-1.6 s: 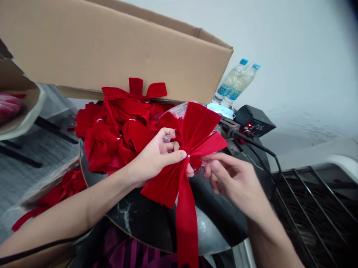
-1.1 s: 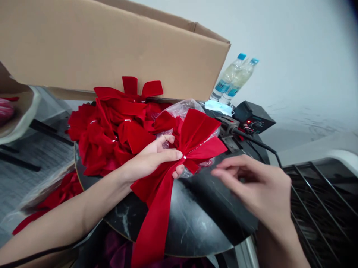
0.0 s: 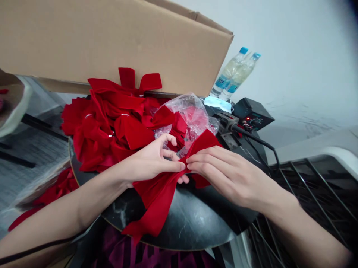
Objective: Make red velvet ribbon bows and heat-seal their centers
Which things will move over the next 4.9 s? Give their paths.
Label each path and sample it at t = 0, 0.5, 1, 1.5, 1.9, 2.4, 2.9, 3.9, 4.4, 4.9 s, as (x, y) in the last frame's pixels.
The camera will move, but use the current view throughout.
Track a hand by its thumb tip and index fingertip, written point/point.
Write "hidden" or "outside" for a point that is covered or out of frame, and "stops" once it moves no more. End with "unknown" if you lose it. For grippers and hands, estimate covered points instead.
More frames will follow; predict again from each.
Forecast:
red velvet bow: (185, 165) (183, 171) (184, 172) (185, 172) (188, 165) (181, 152) (182, 150) (189, 155) (192, 158) (193, 157)
left hand: (189, 165)/(176, 147) (186, 175)/(181, 149) (189, 175)/(185, 148) (191, 180)/(188, 167) (189, 172)/(184, 164) (187, 158)/(179, 152) (186, 155)/(180, 148) (189, 164)/(184, 149) (191, 162)/(190, 159) (192, 159)/(192, 156)
right hand: (201, 177)/(191, 171) (189, 171)/(188, 169) (188, 173)/(180, 166) (191, 168)/(183, 170) (195, 172)/(196, 169) (199, 162)/(199, 157) (187, 165)/(184, 174) (188, 163)/(192, 166) (194, 158)/(195, 166) (230, 148)/(222, 154)

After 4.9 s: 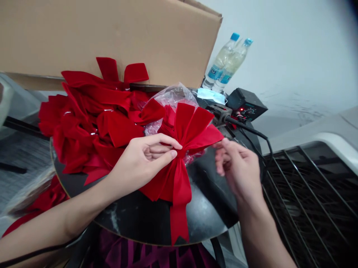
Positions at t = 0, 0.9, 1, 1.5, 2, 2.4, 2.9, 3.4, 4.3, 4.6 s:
red velvet bow: (181, 151) (178, 148) (178, 149) (175, 151) stops
black soldering iron: (238, 124) (259, 132) (270, 143) (230, 170) (219, 168) (214, 168) (212, 167) (208, 169) (207, 170) hidden
right hand: (221, 139)/(214, 146) (258, 130)/(265, 132) (270, 139)/(280, 143) (225, 165)/(234, 166) (211, 165)/(216, 163) (206, 166)/(214, 166) (203, 164)/(213, 165) (206, 170)/(214, 171) (201, 169)/(211, 168) (200, 171)/(210, 170)

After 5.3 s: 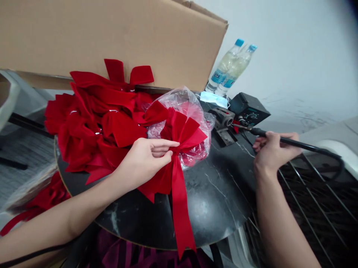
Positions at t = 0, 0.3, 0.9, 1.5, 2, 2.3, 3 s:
red velvet bow: (176, 150) (176, 149) (177, 150) (182, 153) (180, 161) (181, 155) (176, 159)
black soldering iron: (267, 136) (245, 126) (240, 125) (243, 128) (240, 127) stops
left hand: (176, 153)/(180, 145) (176, 151)/(181, 144) (176, 152)/(181, 144) (180, 155)/(176, 142) (179, 166)/(176, 146) (178, 157)/(175, 146) (177, 170)/(168, 154)
right hand: (268, 132)/(278, 137) (241, 123)/(247, 125) (231, 125)/(236, 121) (233, 126)/(236, 121) (234, 133)/(229, 139) (196, 184)/(191, 179) (184, 176)/(181, 180)

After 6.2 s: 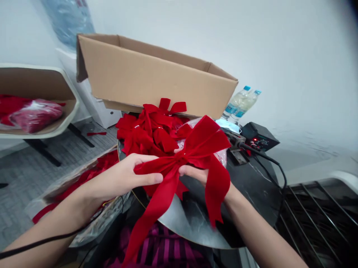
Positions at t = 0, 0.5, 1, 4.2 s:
red velvet bow: (182, 158) (114, 173) (69, 183) hidden
red velvet bow: hidden (161, 131) (159, 129) (204, 168)
right hand: (179, 168)/(174, 161) (169, 127)/(165, 114) (159, 125)/(165, 132) (201, 142)/(200, 141)

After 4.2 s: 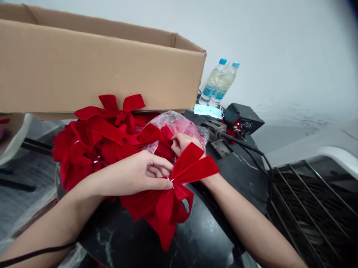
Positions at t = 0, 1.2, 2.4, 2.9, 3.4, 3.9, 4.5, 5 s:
red velvet bow: (171, 182) (174, 195) stops
short red velvet strip: hidden (172, 145) (179, 148) (181, 155) (180, 157) (181, 162) (185, 174) (183, 173)
left hand: (175, 186)/(175, 184) (173, 157)/(179, 139) (173, 154)/(172, 140) (172, 157)/(175, 149) (173, 159)/(175, 149) (176, 165)/(179, 157) (180, 179)/(185, 165) (175, 173)/(180, 176)
right hand: (171, 143)/(170, 141) (179, 142)/(174, 139) (185, 152)/(187, 148) (179, 158)/(177, 152) (180, 162)/(177, 156) (180, 167)/(177, 166) (186, 182)/(182, 174) (185, 178)/(182, 177)

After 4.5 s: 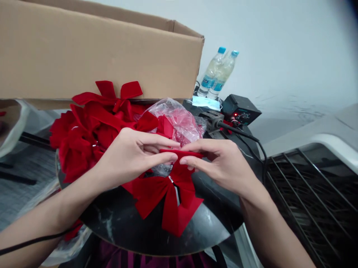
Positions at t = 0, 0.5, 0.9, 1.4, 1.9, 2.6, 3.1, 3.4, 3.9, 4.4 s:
red velvet bow: (171, 179) (171, 179) (171, 181) (182, 186) (190, 200) (184, 167) (178, 174) (181, 174) (180, 169) (182, 169)
short red velvet strip: (180, 154) (179, 155) (196, 189) (204, 201) (233, 215) (202, 188) (183, 172) (184, 171) (182, 167) (183, 167)
left hand: (176, 158)/(181, 145) (171, 154)/(177, 157) (174, 183)/(169, 173) (187, 194)/(181, 180) (194, 227)/(190, 191) (186, 161)/(177, 166) (185, 169)/(178, 172) (188, 175)/(179, 176) (180, 163)/(175, 164) (181, 167)/(179, 163)
right hand: (181, 161)/(178, 154) (181, 159)/(178, 158) (198, 189)/(196, 191) (208, 204)/(213, 210) (238, 218)/(250, 222) unknown

